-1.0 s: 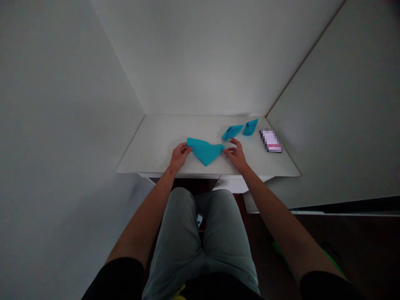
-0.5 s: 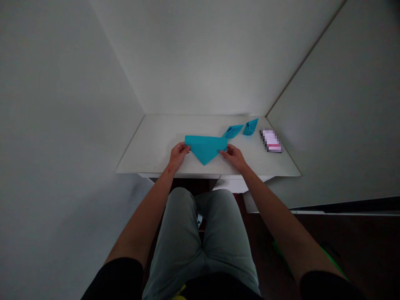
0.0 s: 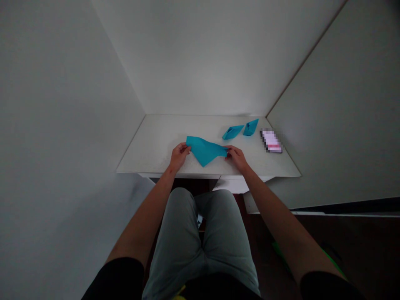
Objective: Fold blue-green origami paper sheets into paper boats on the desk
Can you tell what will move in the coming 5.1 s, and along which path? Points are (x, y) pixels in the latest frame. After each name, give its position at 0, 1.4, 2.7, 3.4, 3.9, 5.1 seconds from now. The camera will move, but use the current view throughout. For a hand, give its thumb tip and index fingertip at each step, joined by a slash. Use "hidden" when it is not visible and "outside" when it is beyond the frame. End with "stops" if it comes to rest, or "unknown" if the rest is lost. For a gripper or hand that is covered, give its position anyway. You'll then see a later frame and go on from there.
left hand: (191, 147)/(190, 145) (192, 147)/(190, 145) (195, 148)/(193, 147) (195, 150)/(194, 145) (195, 148)/(195, 148) (199, 157)/(199, 143)
right hand: (226, 150)/(223, 150) (222, 150)/(223, 150) (223, 149)/(224, 147) (222, 150)/(220, 146) (221, 150)/(221, 146) (217, 157)/(211, 151)

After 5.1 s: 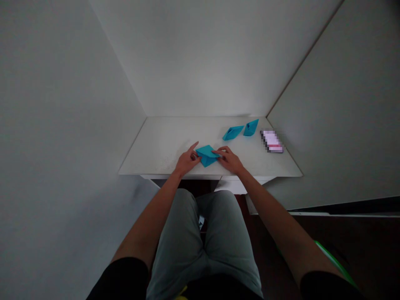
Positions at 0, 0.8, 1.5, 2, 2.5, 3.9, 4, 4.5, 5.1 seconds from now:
blue-green origami paper: (208, 155) (209, 158) (208, 155) (208, 154) (209, 155) (216, 156) stops
left hand: (200, 158)/(199, 144) (199, 157)/(201, 151) (199, 153)/(198, 153) (199, 154)/(199, 152) (200, 158)/(199, 151) (216, 161)/(214, 152) (216, 162)/(214, 153) (210, 159)/(211, 149) (208, 155)/(209, 153)

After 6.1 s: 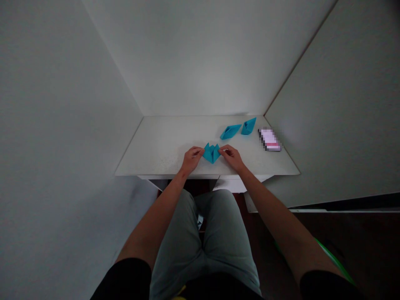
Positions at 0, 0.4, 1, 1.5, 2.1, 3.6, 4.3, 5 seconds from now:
blue-green origami paper: (211, 153) (209, 145) (209, 152) (205, 149) (243, 127) (236, 140) (236, 140) (202, 147)
left hand: (204, 150)/(205, 152) (195, 144)/(195, 148) (205, 153)/(203, 157) (190, 142)/(190, 151) (190, 143)/(193, 146) (196, 145)/(197, 150) (198, 147)/(198, 150) (197, 147)/(191, 142)
right hand: (219, 150)/(220, 151) (223, 146)/(227, 149) (215, 154)/(220, 158) (219, 148)/(216, 157) (248, 142)/(246, 135) (205, 148)/(204, 138) (232, 153)/(231, 148) (205, 164)/(200, 163)

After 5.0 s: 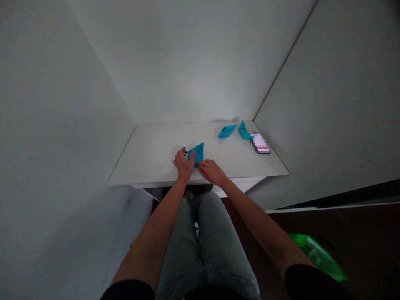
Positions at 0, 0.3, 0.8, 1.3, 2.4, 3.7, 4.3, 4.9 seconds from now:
blue-green origami paper: (197, 153) (197, 154) (200, 155) (198, 161) (202, 167) (195, 164) (199, 157) (200, 158)
left hand: (192, 153)/(186, 148) (194, 157)/(193, 151) (196, 157)/(198, 162) (196, 156)/(196, 155) (200, 159)/(195, 154) (184, 151)/(185, 156) (194, 154)/(194, 154) (191, 150)/(191, 156)
right hand: (201, 170)/(195, 169) (203, 169)/(199, 169) (205, 156)/(204, 153) (202, 160)/(200, 156) (203, 159)/(203, 154) (201, 163)/(200, 159) (206, 156)/(205, 149) (209, 154)/(208, 150)

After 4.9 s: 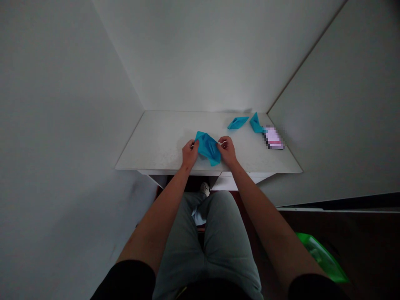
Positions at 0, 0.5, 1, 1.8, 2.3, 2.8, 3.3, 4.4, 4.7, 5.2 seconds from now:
blue-green origami paper: (208, 148) (211, 153) (212, 150) (205, 146) (198, 145) (197, 154) (174, 158) (145, 148) stops
left hand: (199, 140)/(199, 146) (208, 148)/(206, 150) (204, 144)/(202, 146) (184, 137)/(182, 140) (176, 134)/(176, 135) (196, 145)/(190, 142) (184, 152)/(177, 146) (167, 144)/(162, 137) (214, 131)/(216, 124) (225, 129)/(224, 130)
right hand: (217, 145)/(217, 141) (210, 145)/(212, 145) (225, 138)/(224, 144) (233, 136)/(228, 142) (227, 136)/(226, 142) (226, 138)/(226, 141) (225, 137)/(225, 139) (216, 141)/(218, 148) (213, 144)/(215, 151) (211, 144)/(212, 150)

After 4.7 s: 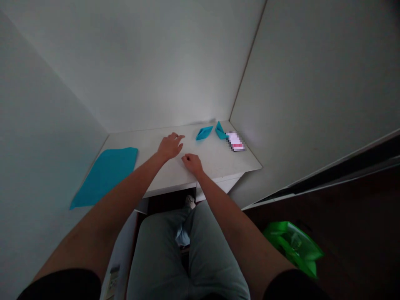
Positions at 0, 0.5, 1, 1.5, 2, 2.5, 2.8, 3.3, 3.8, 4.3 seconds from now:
blue-green paper boat: (204, 133) (203, 134) (176, 149) (177, 159) (173, 164) (172, 167) (173, 167) (174, 166) (170, 166) (175, 162)
left hand: (181, 144)/(183, 137) (193, 140)/(193, 140) (173, 163)/(176, 162) (173, 161)/(173, 163) (171, 159)/(170, 156) (171, 159)/(168, 157) (173, 161)/(169, 159) (171, 159)/(169, 159) (158, 157)/(160, 159) (173, 160)/(166, 158)
right hand: (183, 157)/(186, 163) (181, 157)/(183, 163) (184, 150)/(186, 150) (183, 157)/(182, 155) (178, 161)/(180, 162) (175, 166)/(176, 164) (179, 165)/(175, 160) (178, 162)/(177, 161) (179, 164)/(180, 165) (182, 159)/(185, 162)

